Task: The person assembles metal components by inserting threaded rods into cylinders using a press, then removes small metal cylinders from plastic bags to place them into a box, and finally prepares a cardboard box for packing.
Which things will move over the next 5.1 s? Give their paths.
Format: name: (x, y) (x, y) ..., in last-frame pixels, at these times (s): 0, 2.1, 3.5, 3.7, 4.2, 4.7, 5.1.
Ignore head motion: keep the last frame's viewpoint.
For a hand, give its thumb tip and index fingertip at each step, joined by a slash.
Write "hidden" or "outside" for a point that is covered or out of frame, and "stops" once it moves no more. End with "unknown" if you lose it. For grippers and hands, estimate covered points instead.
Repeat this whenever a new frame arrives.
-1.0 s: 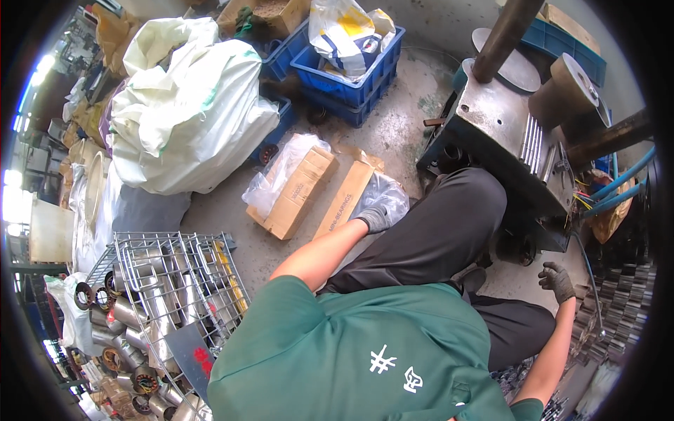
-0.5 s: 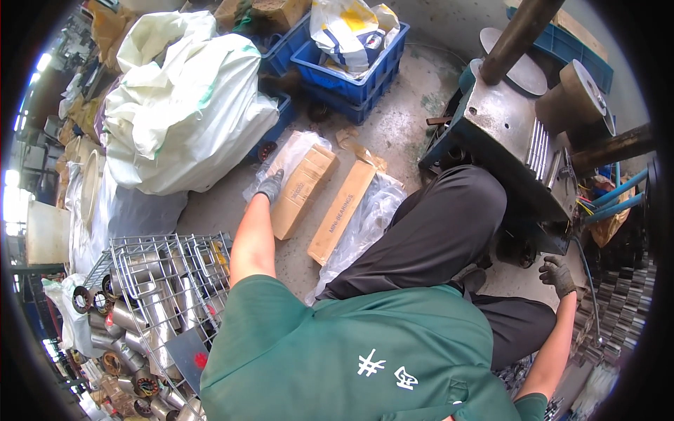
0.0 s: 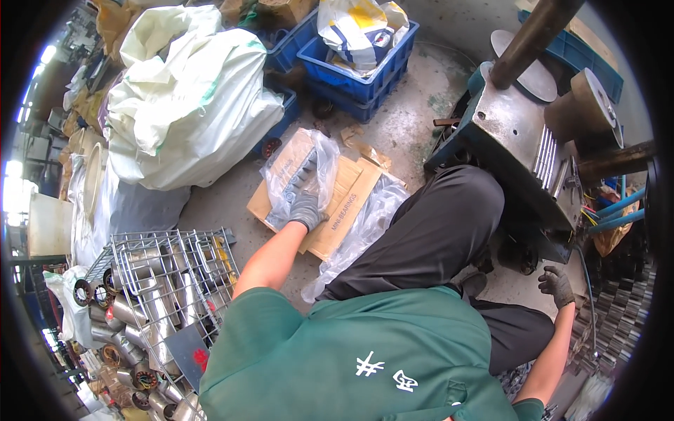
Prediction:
clear plastic bag: (369, 223) (376, 217) (379, 214) (381, 203) (381, 195) (382, 201) (361, 213)
handful of small metal cylinders: hidden hidden hidden hidden hidden (369, 209) (348, 191)
left hand: (327, 220)/(313, 185) (396, 212)/(396, 206) (391, 182)/(393, 186) (391, 184)/(389, 182) (392, 172)/(394, 179) (381, 194)/(382, 190) (338, 199)/(345, 183)
right hand: (547, 270)/(545, 266) (396, 187)/(401, 172) (434, 186)/(415, 170) (423, 175)/(413, 170) (421, 175)/(414, 172) (430, 174)/(417, 172) (422, 170)/(417, 170)

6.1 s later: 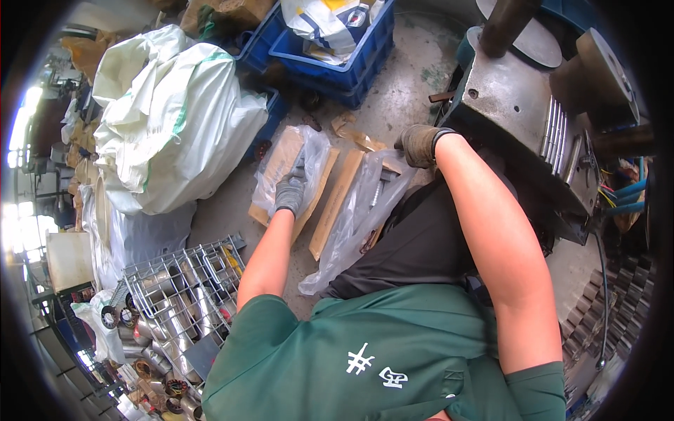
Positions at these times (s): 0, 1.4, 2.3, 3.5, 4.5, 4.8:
clear plastic bag: (360, 213) (375, 198) (372, 189) (363, 216) (379, 195) (365, 204)
handful of small metal cylinders: hidden (374, 198) (375, 191) (343, 214) hidden hidden
left hand: (302, 181)/(300, 173) (379, 201)/(375, 191) (386, 191)/(383, 180) (345, 217)/(344, 207) (383, 202)/(389, 194) (371, 202)/(367, 199)
right hand: (420, 160)/(409, 157) (420, 165)/(408, 164) (417, 161)/(409, 159) (417, 158)/(404, 153) (418, 162)/(402, 155) (429, 171)/(413, 163)

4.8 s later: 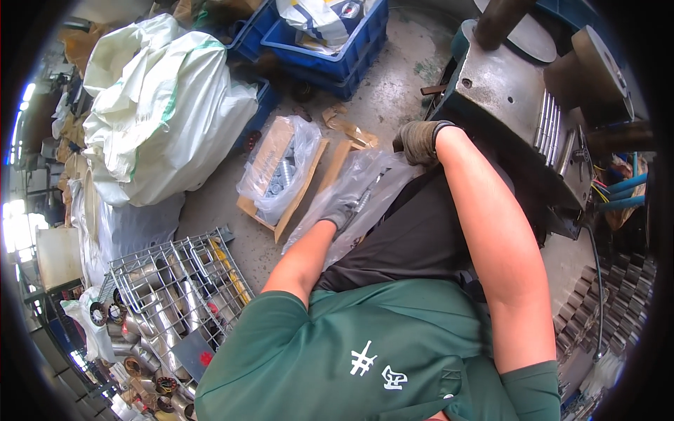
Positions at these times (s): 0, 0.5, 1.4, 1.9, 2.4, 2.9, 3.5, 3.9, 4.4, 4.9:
clear plastic bag: (356, 195) (350, 201) (350, 204) (350, 205) (347, 206) (348, 205) (340, 215) (343, 213) (367, 193) (369, 195)
handful of small metal cylinders: hidden hidden hidden (338, 217) hidden hidden (257, 127) (291, 161) hidden hidden
left hand: (361, 194)/(358, 191) (361, 210)/(361, 212) (354, 242)/(355, 239) (361, 220)/(361, 206) (352, 245)/(354, 239) (357, 232)/(360, 223) (279, 153)/(282, 145) (289, 173)/(294, 168) (368, 196)/(371, 189) (373, 200)/(369, 195)
right hand: (420, 162)/(404, 155) (411, 158)/(402, 156) (417, 157)/(405, 153) (417, 158)/(405, 153) (419, 154)/(402, 152) (413, 158)/(406, 154) (408, 154)/(400, 152) (404, 153)/(401, 153) (406, 157)/(390, 151) (407, 160)/(389, 157)

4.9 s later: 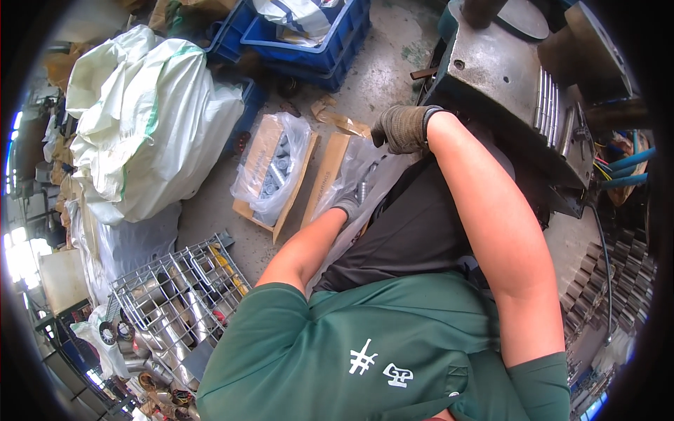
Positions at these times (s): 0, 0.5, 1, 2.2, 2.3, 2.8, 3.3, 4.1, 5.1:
clear plastic bag: (363, 189) (361, 186) (348, 189) (342, 204) (344, 204) (361, 187) (364, 184) (370, 179) (370, 176)
handful of small metal cylinders: (362, 192) (356, 194) (351, 196) (278, 144) hidden hidden hidden hidden hidden
left hand: (369, 192)/(365, 187) (372, 190)/(365, 182) (357, 201)/(353, 192) (287, 155)/(285, 146) (289, 148)/(288, 139) (358, 192)/(361, 186) (370, 178)/(372, 168) (373, 170)/(372, 154) (370, 164)/(364, 159)

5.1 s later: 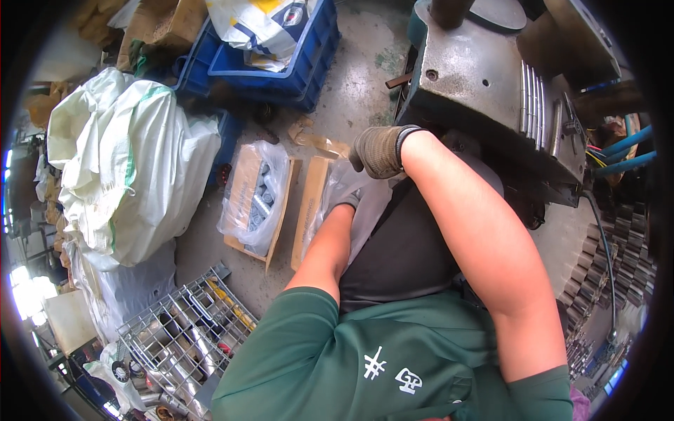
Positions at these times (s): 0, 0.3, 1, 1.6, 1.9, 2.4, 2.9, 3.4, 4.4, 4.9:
clear plastic bag: (356, 202) (356, 204) (339, 216) (331, 243) (327, 247) (345, 218) (345, 224) (347, 220) (334, 234) (325, 230)
handful of small metal cylinders: (356, 195) (356, 205) (311, 195) (267, 185) (256, 213) (252, 222) stops
left hand: (358, 181)/(352, 176) (359, 187)/(351, 186) (351, 201)/(353, 205) (273, 198)/(262, 188) (257, 226)/(249, 224) (344, 232)/(352, 221) (349, 209)/(340, 203) (348, 207)/(341, 204) (346, 222)/(340, 211) (336, 233)/(330, 219)
right hand: (384, 168)/(367, 171) (393, 168)/(373, 170) (386, 165)/(368, 170) (374, 164)/(368, 171) (376, 164)/(368, 171) (365, 167)/(349, 164) (347, 172)/(337, 165) (361, 166)/(348, 164) (322, 205)/(332, 173) (354, 183)/(347, 172)

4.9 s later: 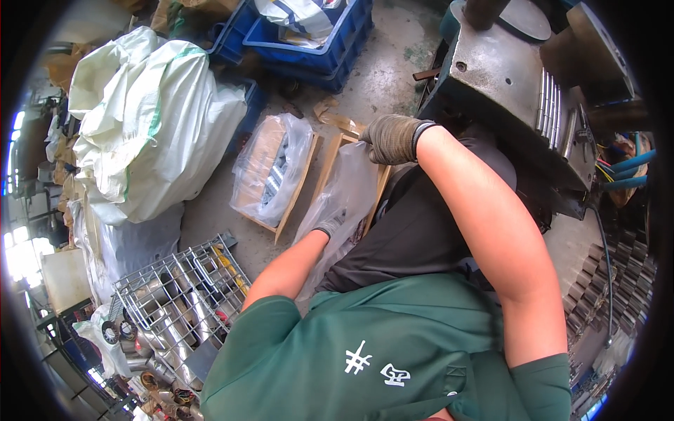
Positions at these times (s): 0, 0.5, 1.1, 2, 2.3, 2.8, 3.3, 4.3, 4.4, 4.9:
clear plastic bag: (343, 200) (332, 209) (342, 193) (344, 204) (343, 201) (343, 200) (323, 219) (362, 194) (359, 195) (258, 136)
left hand: (349, 211)/(344, 197) (285, 151)/(271, 131) (354, 199)/(359, 192) (359, 210)/(360, 202) (356, 212)/(357, 203) (359, 209)/(358, 195) (282, 169)/(267, 147) (357, 173)/(357, 169) (352, 170)/(352, 169) (303, 153)/(304, 132)
right hand: (377, 156)/(371, 147) (379, 146)/(369, 145) (368, 158)/(372, 164) (365, 157)/(365, 162) (367, 158)/(369, 164) (362, 157)/(363, 161) (364, 148)/(364, 155) (386, 105)/(369, 111) (398, 98)/(380, 105) (355, 201)/(323, 136)

